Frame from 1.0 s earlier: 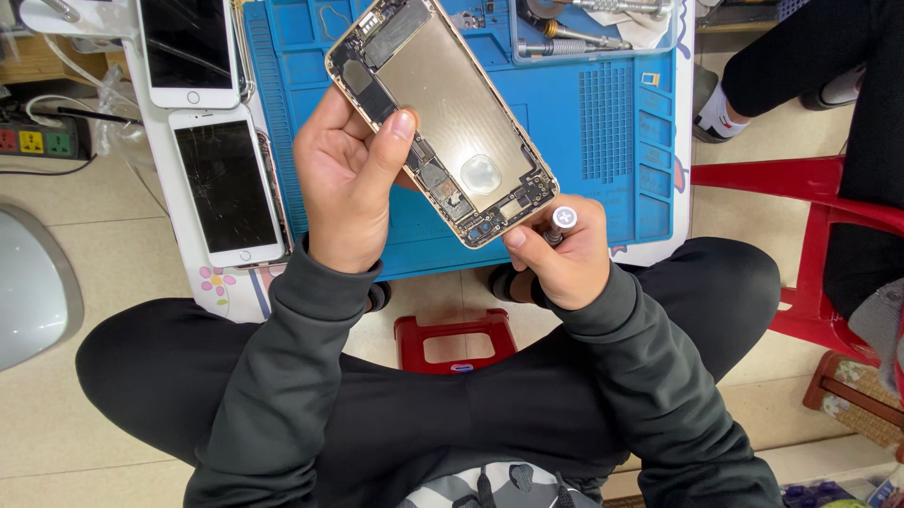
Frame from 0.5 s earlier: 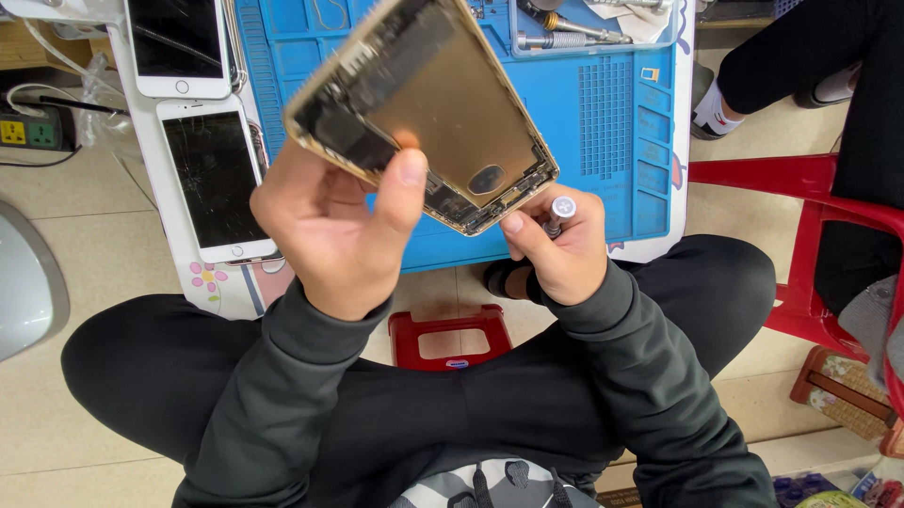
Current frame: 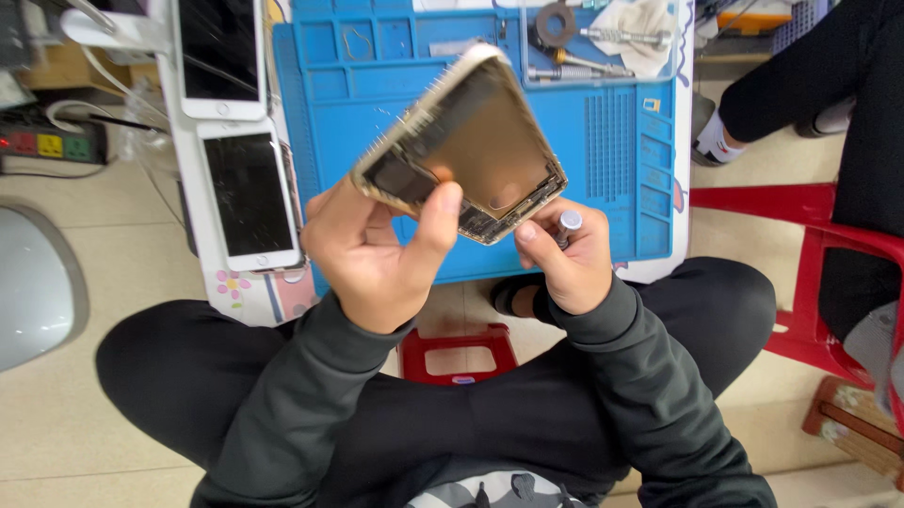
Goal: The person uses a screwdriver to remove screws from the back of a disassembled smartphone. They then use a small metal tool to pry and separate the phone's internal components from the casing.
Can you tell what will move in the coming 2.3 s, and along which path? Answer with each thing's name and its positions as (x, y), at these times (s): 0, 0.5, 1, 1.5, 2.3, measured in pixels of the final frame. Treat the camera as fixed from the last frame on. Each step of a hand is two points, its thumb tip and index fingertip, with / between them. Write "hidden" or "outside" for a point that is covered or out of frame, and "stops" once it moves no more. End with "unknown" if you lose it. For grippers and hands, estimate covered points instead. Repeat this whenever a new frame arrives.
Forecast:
opened gold smartphone housing: (460, 144) (447, 209) (491, 235) (474, 219) (472, 215)
precision screwdriver: (566, 227) (553, 198) (517, 181) (522, 174) (609, 167)
left hand: (446, 186)/(437, 179) (425, 247)/(406, 224) (506, 304)/(506, 302) (463, 279)/(449, 299) (470, 287)/(451, 248)
right hand: (522, 224)/(523, 240) (529, 179)/(522, 190) (488, 179)/(488, 155) (495, 172)/(493, 145) (605, 139)/(576, 137)

